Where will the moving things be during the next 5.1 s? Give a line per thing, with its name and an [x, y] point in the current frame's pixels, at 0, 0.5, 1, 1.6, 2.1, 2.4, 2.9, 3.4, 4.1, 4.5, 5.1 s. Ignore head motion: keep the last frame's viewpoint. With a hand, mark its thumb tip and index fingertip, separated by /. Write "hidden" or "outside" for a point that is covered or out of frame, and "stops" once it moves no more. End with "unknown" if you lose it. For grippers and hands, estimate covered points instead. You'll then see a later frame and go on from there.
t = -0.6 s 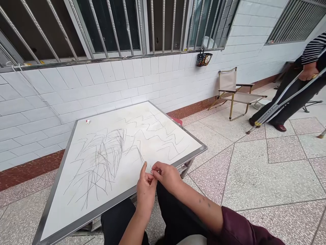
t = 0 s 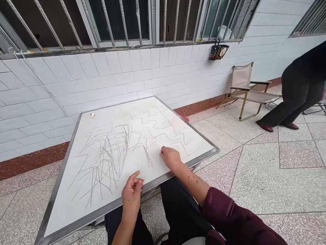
thin bent metal wire: [143, 144] [143, 144] [143, 144] [138, 143] [139, 139] [139, 136] [138, 138] [140, 139] [154, 179] [162, 201] [165, 204]
left hand: [141, 178]/[139, 173] [140, 181]/[139, 175] [140, 182]/[140, 175] [141, 182]/[141, 176] [141, 182]/[141, 176] [140, 181]/[140, 176] [140, 182]/[139, 174] [140, 182]/[140, 174] [113, 181]/[112, 173] [129, 190]/[128, 180] [134, 196]/[138, 185]
right hand: [163, 153]/[162, 155] [153, 152]/[155, 152] [140, 163]/[142, 160] [139, 136]/[142, 137] [139, 134]/[140, 135] [139, 129]/[140, 129] [139, 128]/[141, 129] [141, 128]/[143, 130] [148, 165]/[150, 167] [149, 180]/[149, 183] [148, 183]/[149, 184]

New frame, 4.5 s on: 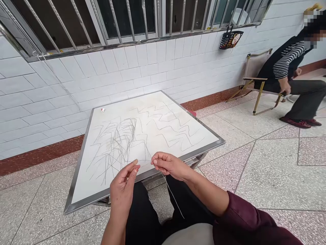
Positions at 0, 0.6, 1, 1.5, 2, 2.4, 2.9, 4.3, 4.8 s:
thin bent metal wire: [164, 176] [168, 181] [170, 183] [165, 188] [164, 187] [165, 186] [169, 185] [152, 192] [148, 189]
left hand: [137, 168]/[136, 162] [140, 173]/[144, 165] [142, 176]/[145, 166] [141, 178]/[143, 162] [143, 178]/[142, 162] [143, 178]/[145, 163] [142, 181]/[141, 164] [144, 170]/[133, 160] [146, 170]/[137, 159]
right hand: [153, 161]/[154, 164] [153, 164]/[154, 166] [153, 165]/[155, 167] [152, 168]/[154, 170] [152, 168]/[154, 171] [153, 169]/[154, 171] [155, 168]/[156, 170] [152, 178]/[154, 182] [150, 184]/[152, 188]

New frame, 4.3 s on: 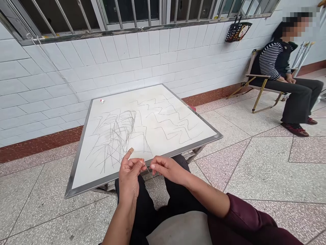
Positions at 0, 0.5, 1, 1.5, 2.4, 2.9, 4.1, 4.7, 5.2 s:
thin bent metal wire: [151, 174] [149, 170] [149, 167] [148, 167] [145, 169] [145, 169] [141, 169] [148, 170] [153, 171]
left hand: [143, 159]/[132, 149] [145, 158]/[136, 149] [145, 158]/[140, 150] [145, 160]/[140, 152] [141, 161]/[137, 153] [140, 162]/[136, 154] [139, 165]/[135, 156] [146, 168]/[140, 157] [152, 170]/[147, 157]
right hand: [150, 166]/[152, 170] [148, 171]/[150, 176] [151, 170]/[152, 172] [151, 169]/[149, 172] [147, 172]/[144, 172] [147, 172]/[145, 173] [148, 177]/[142, 177] [149, 170]/[151, 170] [157, 164]/[156, 166]

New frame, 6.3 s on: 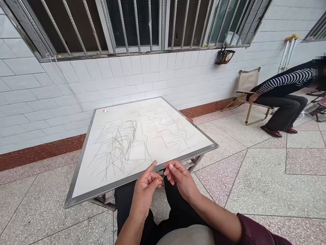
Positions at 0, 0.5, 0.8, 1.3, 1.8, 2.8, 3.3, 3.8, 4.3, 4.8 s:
thin bent metal wire: [162, 178] [162, 180] [157, 173] [151, 169] [153, 170] [156, 167] [155, 167] [154, 167] [152, 169] [149, 172]
left hand: [159, 176]/[156, 161] [158, 179]/[156, 164] [161, 182]/[163, 172] [145, 174]/[146, 166] [146, 174]/[151, 172] [154, 169]/[155, 157] [155, 166]/[152, 155] [153, 165]/[147, 153] [150, 166]/[143, 156] [149, 169]/[143, 158]
right hand: [170, 164]/[165, 168] [187, 151]/[178, 155] [155, 168]/[151, 167] [157, 167]/[154, 168] [157, 168]/[156, 170] [161, 168]/[160, 171] [159, 167]/[158, 166] [158, 168]/[157, 169] [157, 169]/[158, 177] [155, 179]/[150, 179]

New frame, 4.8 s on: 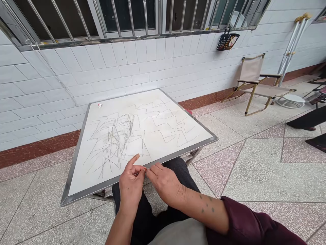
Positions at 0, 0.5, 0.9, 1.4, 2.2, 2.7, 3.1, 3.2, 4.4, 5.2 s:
thin bent metal wire: [146, 169] [148, 168] [146, 169] [150, 170] [151, 170] [155, 172] [157, 172] [152, 168] [147, 171] [149, 169]
left hand: [145, 168]/[139, 156] [147, 168]/[142, 156] [146, 167]/[138, 155] [142, 164]/[131, 153] [140, 164]/[133, 154] [149, 168]/[143, 158] [147, 167]/[137, 156] [149, 168]/[139, 155] [137, 167]/[135, 157] [149, 168]/[143, 157]
right hand: [152, 177]/[147, 177] [153, 171]/[153, 177] [153, 173]/[147, 169] [160, 177]/[159, 171] [158, 175]/[159, 176] [158, 175]/[159, 177] [169, 161]/[168, 153] [157, 168]/[156, 164] [154, 167]/[152, 168] [154, 172]/[150, 172]

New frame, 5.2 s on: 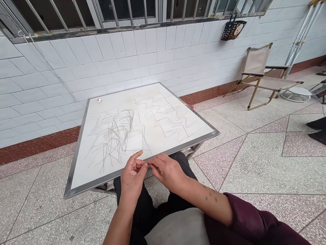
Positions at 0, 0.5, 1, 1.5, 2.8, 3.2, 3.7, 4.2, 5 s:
thin bent metal wire: [148, 163] [149, 163] [150, 163] [148, 162] [156, 161] [163, 157] [167, 144] [164, 138] [161, 137]
left hand: [149, 162]/[143, 151] [150, 162]/[143, 151] [150, 162]/[145, 151] [148, 162]/[143, 151] [142, 153]/[139, 143] [149, 151]/[146, 141] [157, 140]/[158, 134] [157, 135]/[159, 131] [131, 156]/[130, 153]
right hand: [154, 165]/[149, 165] [155, 165]/[152, 168] [156, 166]/[153, 169] [153, 165]/[148, 164] [163, 167]/[162, 167] [168, 163]/[167, 163] [174, 148]/[172, 152] [174, 146]/[176, 148] [168, 161]/[167, 163]

